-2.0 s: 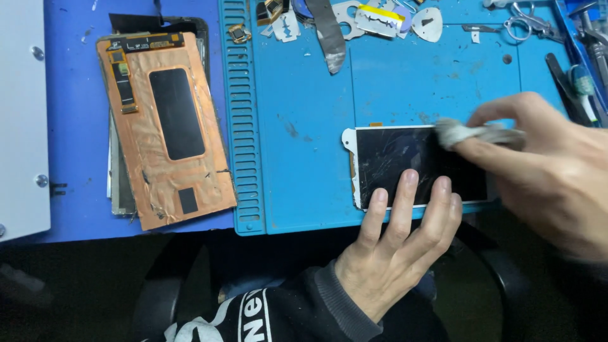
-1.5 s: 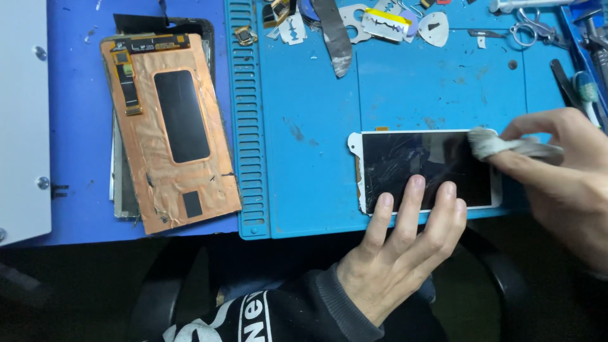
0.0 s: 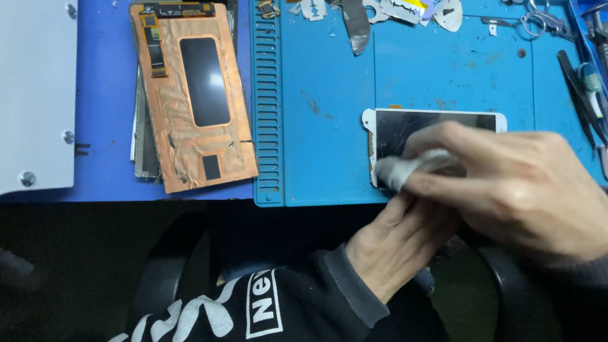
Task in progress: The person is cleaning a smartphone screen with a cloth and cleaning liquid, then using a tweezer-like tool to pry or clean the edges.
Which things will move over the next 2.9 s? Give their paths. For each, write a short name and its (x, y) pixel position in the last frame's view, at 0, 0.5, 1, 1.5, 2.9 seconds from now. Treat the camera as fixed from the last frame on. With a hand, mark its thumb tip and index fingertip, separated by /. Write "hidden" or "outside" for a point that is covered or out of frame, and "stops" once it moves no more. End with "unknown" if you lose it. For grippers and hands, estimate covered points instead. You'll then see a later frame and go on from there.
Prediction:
white cleaning cloth: (413, 168) (423, 171) (420, 174) (476, 153) hidden
left hand: (428, 227)/(439, 198) (468, 241)/(544, 176) (425, 226)/(457, 197) (432, 221)/(469, 188) (408, 209)/(480, 194)
right hand: (436, 175)/(405, 172) (454, 194)/(420, 178) (443, 190)/(414, 182) (514, 176)/(467, 159) outside

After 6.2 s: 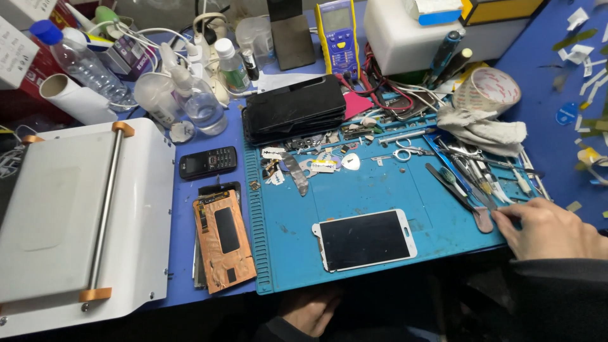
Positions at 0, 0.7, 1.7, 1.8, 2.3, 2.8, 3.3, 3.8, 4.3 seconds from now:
white-framed cracked phone screen: (365, 240) (365, 240) (365, 240) (365, 240) (365, 240) (356, 253) (354, 258) (368, 256) (341, 210)
metal scalpel: (485, 199) (541, 185) (573, 216) (578, 222) (518, 226) (456, 239) (448, 239) (457, 240) (421, 214)
small pink pad: (484, 220) (484, 220) (517, 209) (505, 201) (466, 170) (447, 169) stops
right hand: (502, 219)/(511, 219) (551, 184)/(559, 185) (590, 208)/(571, 207) (561, 210)/(558, 208) (498, 213)/(493, 199) (432, 224)/(430, 214) (427, 226)/(425, 218) (434, 224)/(430, 215) (403, 213)/(391, 199)

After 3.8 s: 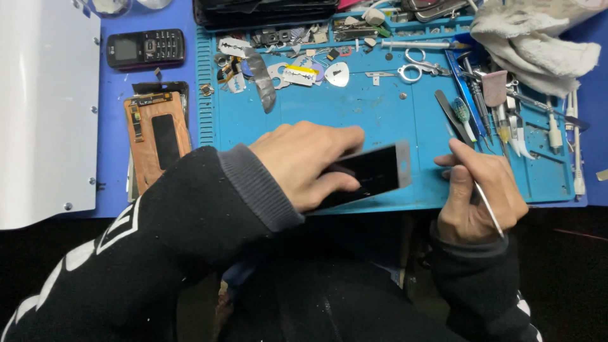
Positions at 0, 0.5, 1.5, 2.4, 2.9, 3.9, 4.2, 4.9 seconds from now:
white-framed cracked phone screen: (356, 178) (321, 120) (277, 133) (274, 131) (267, 123) (263, 131) stops
metal scalpel: (477, 185) (444, 146) (391, 147) (388, 143) (441, 113) (434, 121) (430, 125) (425, 131)
left hand: (345, 178)/(344, 161) (320, 114)/(317, 83) (283, 110)/(332, 111) (304, 119)/(319, 102) (287, 103)/(302, 92) (293, 122)/(302, 106) (297, 124)/(302, 106) (298, 128)/(300, 106)
right hand: (454, 160)/(452, 146) (417, 141)/(407, 118) (359, 150)/(353, 139) (356, 149)/(352, 138) (424, 101)/(408, 80) (407, 125)/(418, 119) (401, 128)/(414, 123) (403, 128)/(414, 124)

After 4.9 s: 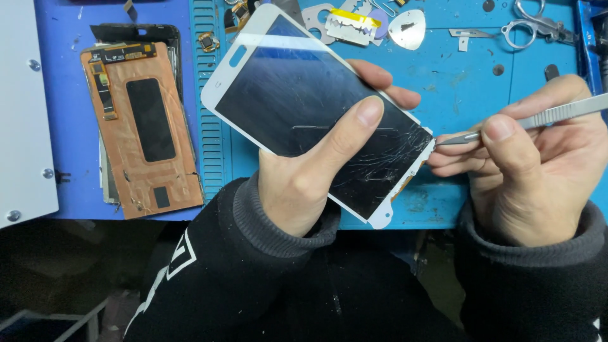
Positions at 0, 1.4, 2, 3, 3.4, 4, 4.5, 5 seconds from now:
metal scalpel: (534, 121) (541, 120) (540, 125) (534, 128) (536, 128) (533, 134) (534, 134) (530, 144)
left hand: (374, 115)/(377, 74) (368, 107)/(363, 64) (364, 109)/(357, 66) (369, 110)/(364, 66) (368, 113)/(363, 66) (368, 112)/(364, 68) (368, 112)/(366, 67) (356, 103)/(357, 63)
right hand: (499, 112)/(515, 105) (515, 121)/(540, 107) (512, 119)/(530, 112) (505, 121)/(529, 110) (502, 119)/(529, 109) (502, 123)/(528, 112) (502, 122)/(526, 112) (496, 143)/(514, 122)

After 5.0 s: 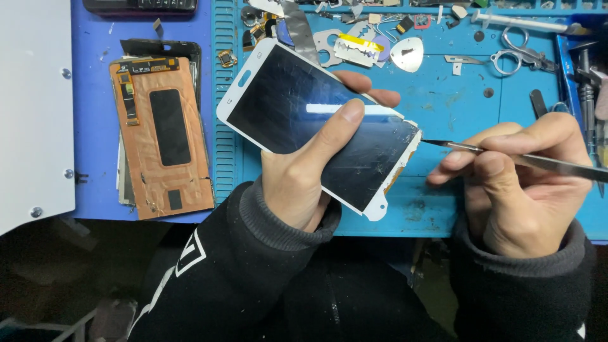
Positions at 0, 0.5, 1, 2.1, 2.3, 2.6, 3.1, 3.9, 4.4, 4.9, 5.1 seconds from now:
white-framed cracked phone screen: (319, 128) (313, 124) (318, 124) (328, 126) (328, 124) (330, 124) (316, 119) (303, 110) stops
metal scalpel: (521, 160) (522, 161) (527, 155) (539, 144) (537, 147) (545, 145) (544, 146) (516, 148) (516, 146) (514, 161) (516, 160)
left hand: (358, 116)/(360, 82) (368, 123)/(361, 85) (373, 123)/(369, 86) (381, 115)/(379, 72) (384, 111)/(379, 68) (385, 111)/(380, 70) (366, 110)/(366, 71) (352, 104)/(350, 69) stops
right hand: (489, 157)/(506, 139) (498, 152)/(505, 143) (498, 146)/(513, 141) (489, 134)/(486, 128) (486, 139)/(483, 133) (494, 136)/(489, 131) (495, 130)/(501, 133) (484, 136)/(502, 128) (480, 135)/(505, 121) (468, 144)/(504, 124) (472, 142)/(506, 125)

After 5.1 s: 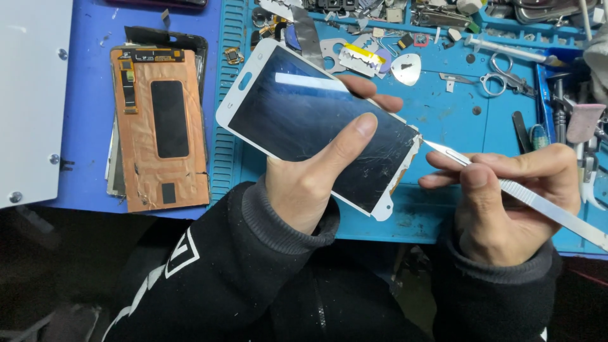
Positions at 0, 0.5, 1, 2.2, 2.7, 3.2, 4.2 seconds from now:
right hand: (474, 169)/(505, 156) (475, 167)/(505, 159) (474, 169)/(506, 158) (457, 173)/(490, 160) (458, 170)/(495, 161) (477, 162)/(506, 156) (480, 166)/(505, 155)

